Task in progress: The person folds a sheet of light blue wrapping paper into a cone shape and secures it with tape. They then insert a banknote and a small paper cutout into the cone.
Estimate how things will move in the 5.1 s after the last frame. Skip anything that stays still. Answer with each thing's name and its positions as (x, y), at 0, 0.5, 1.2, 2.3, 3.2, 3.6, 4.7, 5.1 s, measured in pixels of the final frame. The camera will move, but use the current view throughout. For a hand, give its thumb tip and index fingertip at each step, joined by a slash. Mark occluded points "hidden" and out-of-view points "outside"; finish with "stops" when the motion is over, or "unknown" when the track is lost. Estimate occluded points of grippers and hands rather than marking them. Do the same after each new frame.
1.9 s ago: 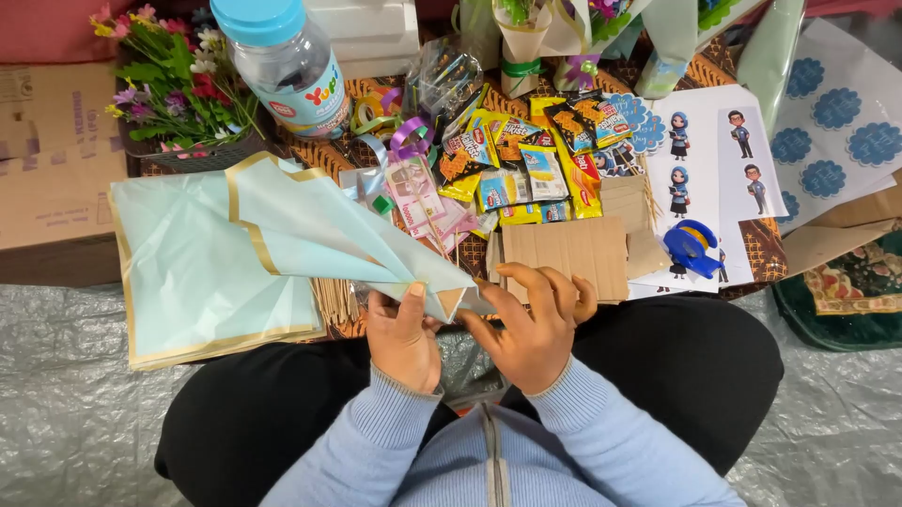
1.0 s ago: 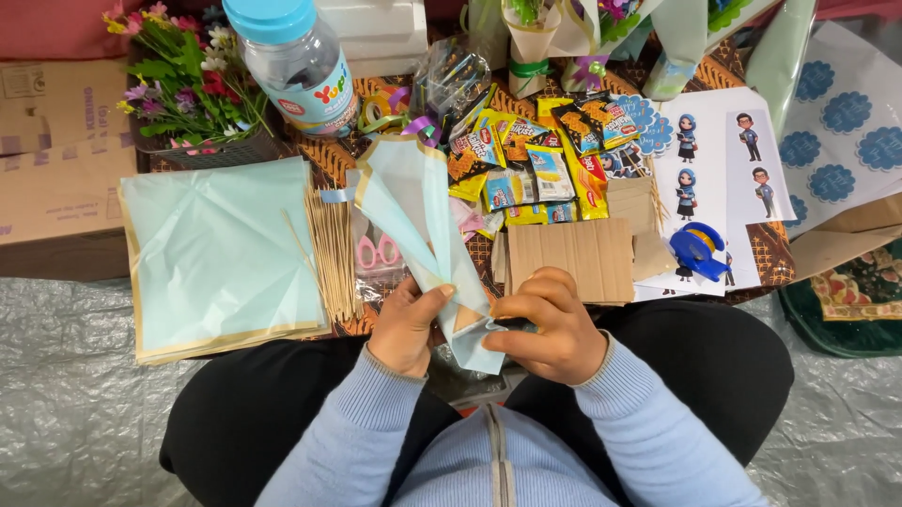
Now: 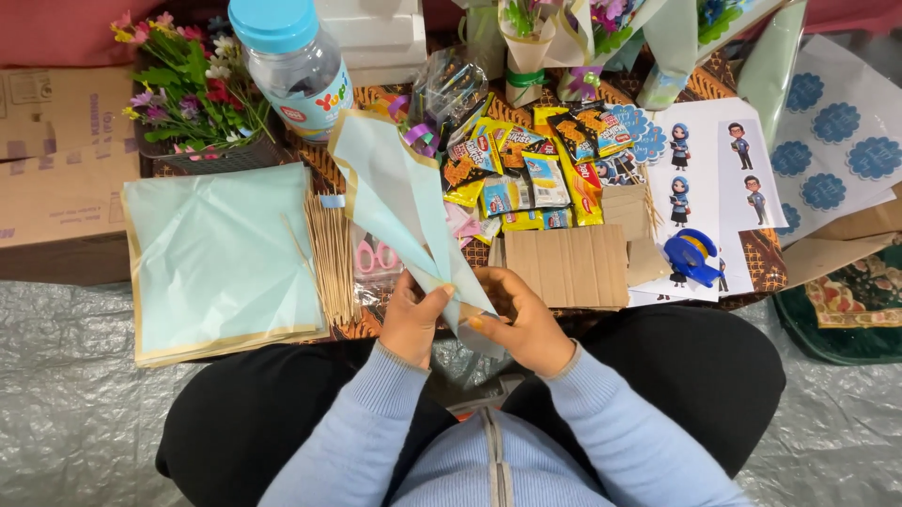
light blue paper cone with foam core: (416, 232) (433, 239) (503, 320) (498, 322) (506, 332) (509, 344) (506, 344) (502, 350)
left hand: (458, 290)/(435, 264) (442, 332)/(396, 299) (502, 355)/(500, 283) (496, 344)/(469, 293) (500, 357)/(496, 305) (497, 368)/(495, 310) (498, 362)/(502, 306) (500, 364)/(507, 313)
right hand: (470, 319)/(473, 274) (511, 300)/(519, 252) (545, 333)/(510, 260) (526, 332)/(535, 295) (548, 313)/(556, 262) (557, 328)/(507, 303) (542, 312)/(519, 290) (555, 328)/(505, 302)

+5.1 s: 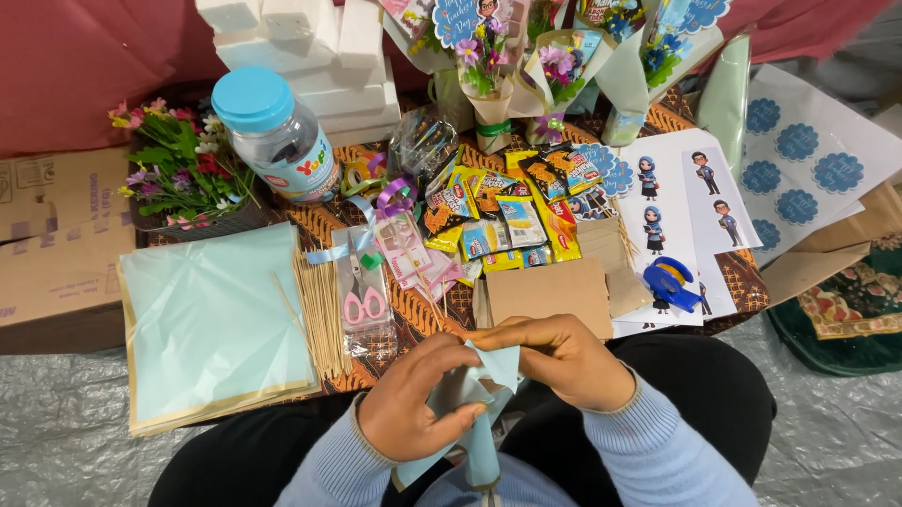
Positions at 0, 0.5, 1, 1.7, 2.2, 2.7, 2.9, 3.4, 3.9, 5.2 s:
light blue paper cone with foam core: (479, 394) (473, 396) (475, 397) (475, 400) (478, 400) (469, 373) (495, 345) (428, 219) (400, 268) (436, 264)
left hand: (477, 410)/(479, 359) (473, 400)/(474, 343) (476, 395)/(473, 328) (473, 386)/(465, 319) (474, 385)/(463, 326) (475, 367)/(491, 342) (474, 378)/(512, 359) (258, 384)/(218, 398) (458, 354)/(449, 324) (476, 353)/(455, 341)
right hand: (531, 367)/(479, 346) (503, 371)/(481, 353) (494, 376)/(487, 357) (489, 363)/(484, 350) (488, 376)/(485, 350) (497, 347)/(502, 317) (516, 367)/(485, 310) (525, 321)/(516, 286) (480, 363)/(479, 330) (470, 369)/(483, 377)

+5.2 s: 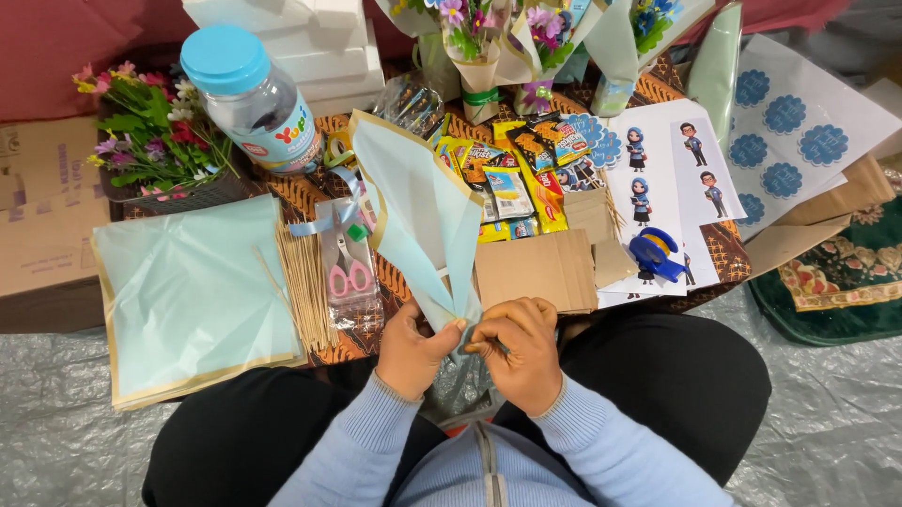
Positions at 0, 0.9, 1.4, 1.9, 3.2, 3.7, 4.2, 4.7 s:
light blue paper cone with foam core: (426, 232) (473, 240) (479, 249) (454, 230) (324, 284) (320, 290) (318, 288) (390, 266)
left hand: (466, 323)/(446, 312) (474, 368)/(474, 314) (487, 373)/(475, 303) (474, 339)/(461, 302) (419, 324)/(393, 295) (414, 327)/(381, 295) (413, 316)/(380, 299) (433, 314)/(415, 298)
right hand: (460, 335)/(473, 343) (481, 331)/(482, 294) (488, 324)/(488, 293) (470, 352)/(493, 277) (455, 356)/(461, 344) (452, 344)/(459, 335) (446, 335)/(457, 308) (490, 326)/(484, 312)

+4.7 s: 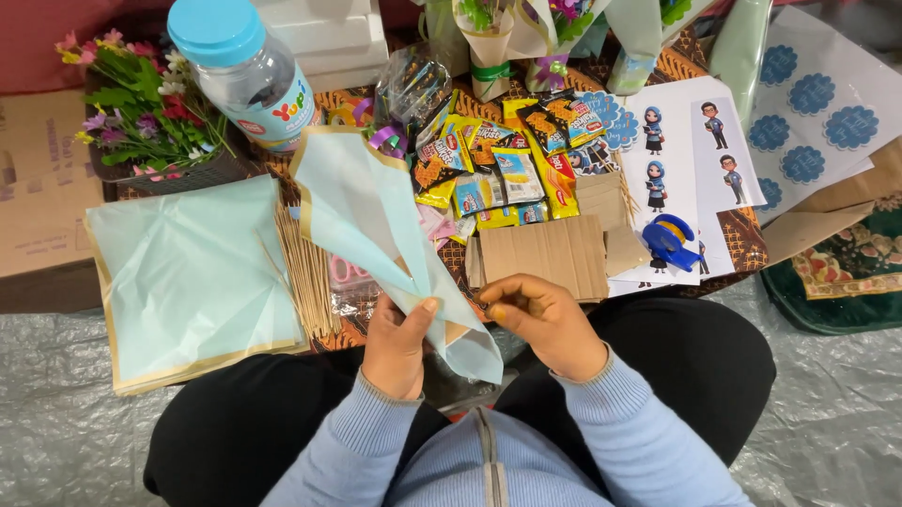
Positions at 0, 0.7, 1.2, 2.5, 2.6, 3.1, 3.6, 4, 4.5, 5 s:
light blue paper cone with foam core: (390, 249) (407, 261) (351, 268) (477, 317) (475, 314) (461, 323) (467, 321) (460, 321) (455, 322) (449, 327)
left hand: (436, 300)/(416, 283) (446, 299)/(427, 283) (407, 289)/(387, 275) (466, 325)/(459, 282) (464, 323)/(457, 279) (444, 309)/(455, 288) (451, 320)/(447, 297) (441, 307)/(441, 290) (427, 306)/(439, 260) (424, 293)/(437, 275)
right hand: (494, 314)/(488, 299) (476, 321)/(476, 327) (459, 325)/(486, 303) (512, 312)/(547, 274) (505, 315)/(539, 281) (488, 323)/(496, 277) (493, 321)/(516, 293) (487, 325)/(498, 283) (474, 331)/(483, 289) (469, 339)/(475, 298)

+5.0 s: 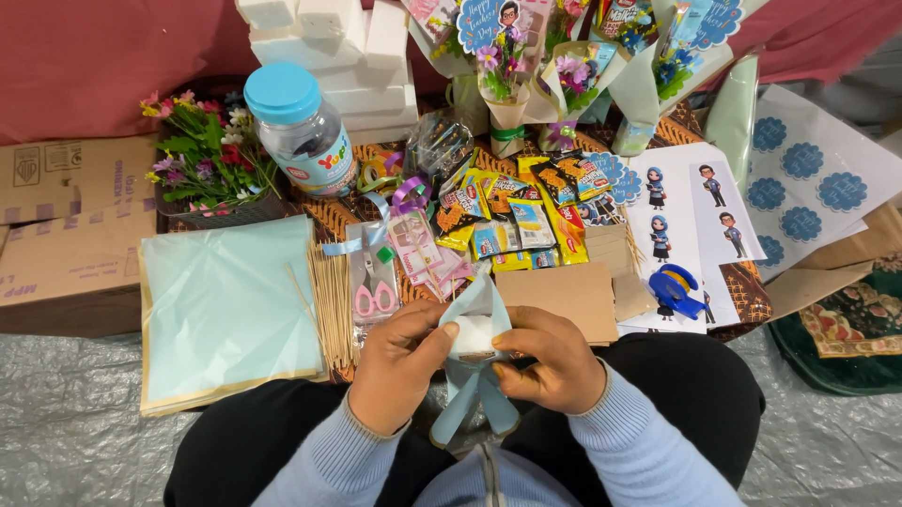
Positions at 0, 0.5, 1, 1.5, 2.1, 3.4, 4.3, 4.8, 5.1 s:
light blue paper cone with foam core: (474, 366) (471, 369) (475, 352) (474, 353) (462, 347) (448, 328) (482, 379) (484, 384) (486, 387)
left hand: (451, 334)/(462, 318) (448, 331)/(459, 314) (478, 354)/(466, 305) (481, 358)/(465, 307) (464, 341)/(445, 296) (449, 327)/(415, 284) (493, 394)/(476, 325) (500, 404)/(448, 360) (501, 405)/(465, 353)
right hand: (492, 378)/(499, 340) (489, 378)/(489, 339) (501, 343)/(501, 300) (508, 304)/(503, 297) (488, 374)/(512, 299) (495, 425)/(473, 357) (533, 372)/(521, 350) (530, 373)/(516, 349) (531, 361)/(512, 349)

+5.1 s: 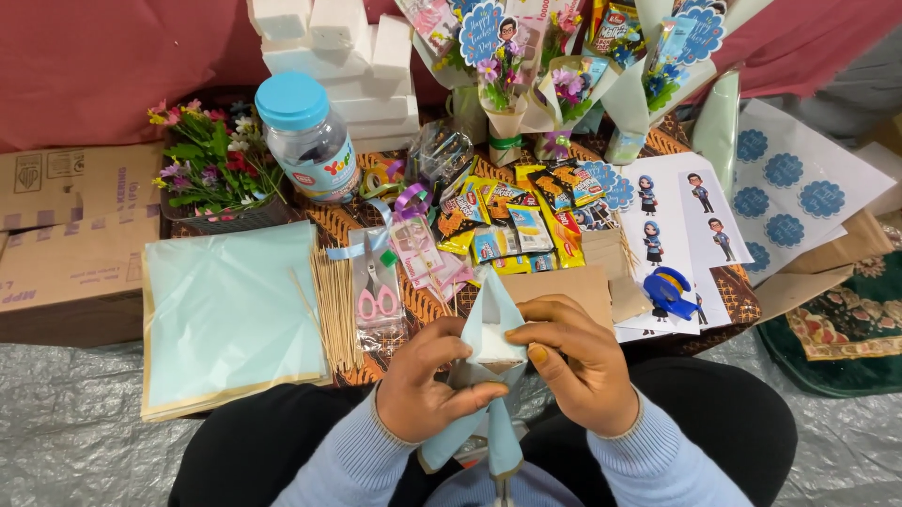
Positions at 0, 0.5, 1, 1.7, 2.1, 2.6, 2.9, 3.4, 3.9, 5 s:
light blue paper cone with foam core: (486, 377) (484, 385) (486, 387) (488, 393) (488, 387) (489, 384) (487, 389) (486, 398) stops
left hand: (500, 396)/(466, 345) (502, 395)/(472, 335) (499, 396)/(465, 335) (507, 402)/(474, 338) (502, 401)/(470, 349) (503, 398)/(473, 349) (503, 399)/(474, 346) (509, 407)/(486, 355) (500, 413)/(471, 357) (501, 402)/(471, 345)
right hand: (529, 351)/(511, 340) (526, 358)/(509, 341) (522, 355)/(518, 341) (510, 353)/(509, 341) (516, 343)/(519, 338) (514, 340)/(513, 333) (518, 351)/(507, 336) (504, 360)/(473, 324) (504, 347)/(480, 327) (510, 356)/(487, 319)

